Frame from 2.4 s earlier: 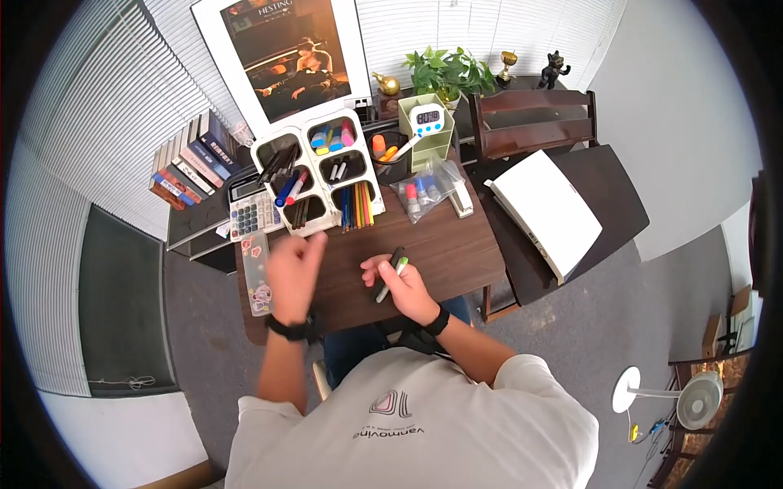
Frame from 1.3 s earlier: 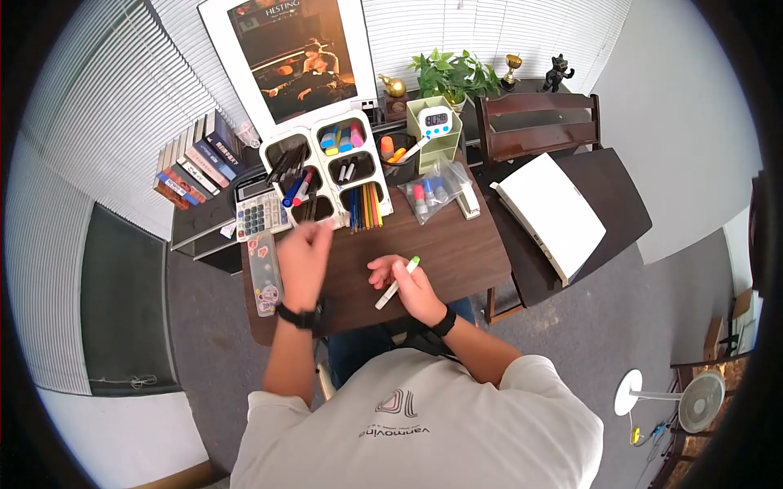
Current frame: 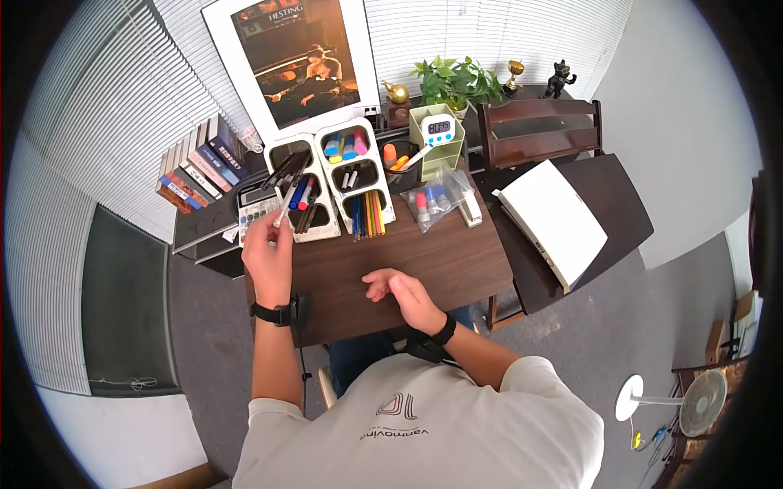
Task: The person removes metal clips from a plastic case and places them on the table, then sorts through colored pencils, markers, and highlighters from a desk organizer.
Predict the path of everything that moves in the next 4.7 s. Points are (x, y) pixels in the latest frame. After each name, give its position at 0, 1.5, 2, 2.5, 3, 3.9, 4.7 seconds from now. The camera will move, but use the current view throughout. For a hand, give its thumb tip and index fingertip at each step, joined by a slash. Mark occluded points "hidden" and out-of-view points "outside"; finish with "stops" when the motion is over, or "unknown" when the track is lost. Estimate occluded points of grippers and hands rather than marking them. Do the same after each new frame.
bunch of brown pencils: (306, 219) (322, 257) (366, 280) (376, 272) (360, 268) (329, 252) (316, 219)
left hand: (282, 221)/(274, 212) (302, 277)/(302, 268) (358, 287)/(357, 271) (360, 279)/(367, 263) (361, 277)/(365, 259) (336, 268)/(346, 270) (305, 233)/(325, 231)
right hand: (392, 276)/(366, 279) (363, 305)/(355, 292) (371, 284)/(380, 280) (377, 280)/(378, 269) (377, 285)/(372, 270) (342, 275)/(338, 278) (363, 281)/(350, 270)

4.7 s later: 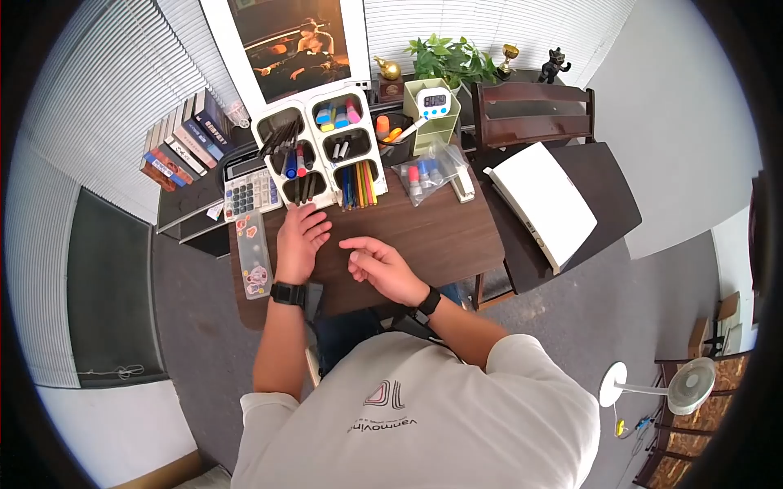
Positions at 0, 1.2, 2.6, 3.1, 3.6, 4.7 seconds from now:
bunch of dark pens: (279, 138) (279, 138) (249, 191) (408, 254) (398, 253) (375, 252)
left hand: (293, 205)/(314, 204) (297, 191)/(317, 191) (231, 233)/(230, 224) (288, 215)/(273, 198) (275, 146)/(269, 141) (390, 253)/(388, 246)

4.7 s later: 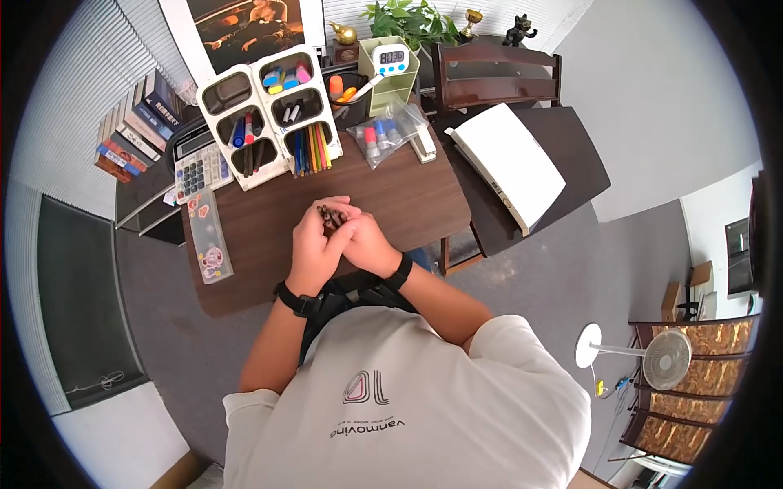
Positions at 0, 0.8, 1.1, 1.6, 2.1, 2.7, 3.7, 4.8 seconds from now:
bunch of dark pens: (332, 220) (295, 227) (287, 225) (283, 235) (241, 223) (224, 170) (232, 183) (272, 230)
left hand: (348, 220)/(345, 212) (269, 212)/(271, 194) (268, 221)/(279, 192) (271, 211)/(276, 208) (241, 192)/(241, 199) (239, 158)/(232, 160) (248, 174)/(241, 175) (277, 218)/(289, 217)
right hand: (325, 231)/(318, 211) (307, 251)/(303, 222) (307, 251)/(298, 223) (309, 251)/(301, 217) (327, 217)/(326, 188) (333, 144)/(336, 131) (345, 154)/(344, 140) (309, 251)/(310, 236)

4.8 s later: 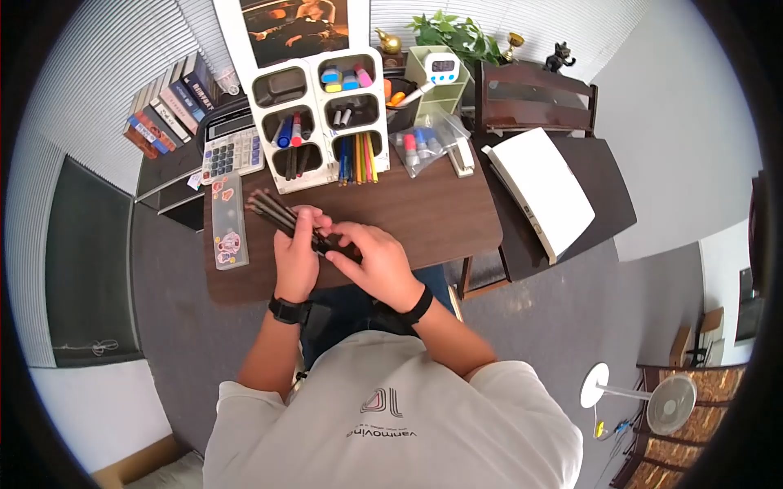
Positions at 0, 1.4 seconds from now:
bunch of dark pens: (297, 225) (279, 234)
left hand: (307, 211)/(319, 213) (281, 227)/(294, 212)
right hand: (336, 251)/(339, 235) (267, 194)/(272, 178)

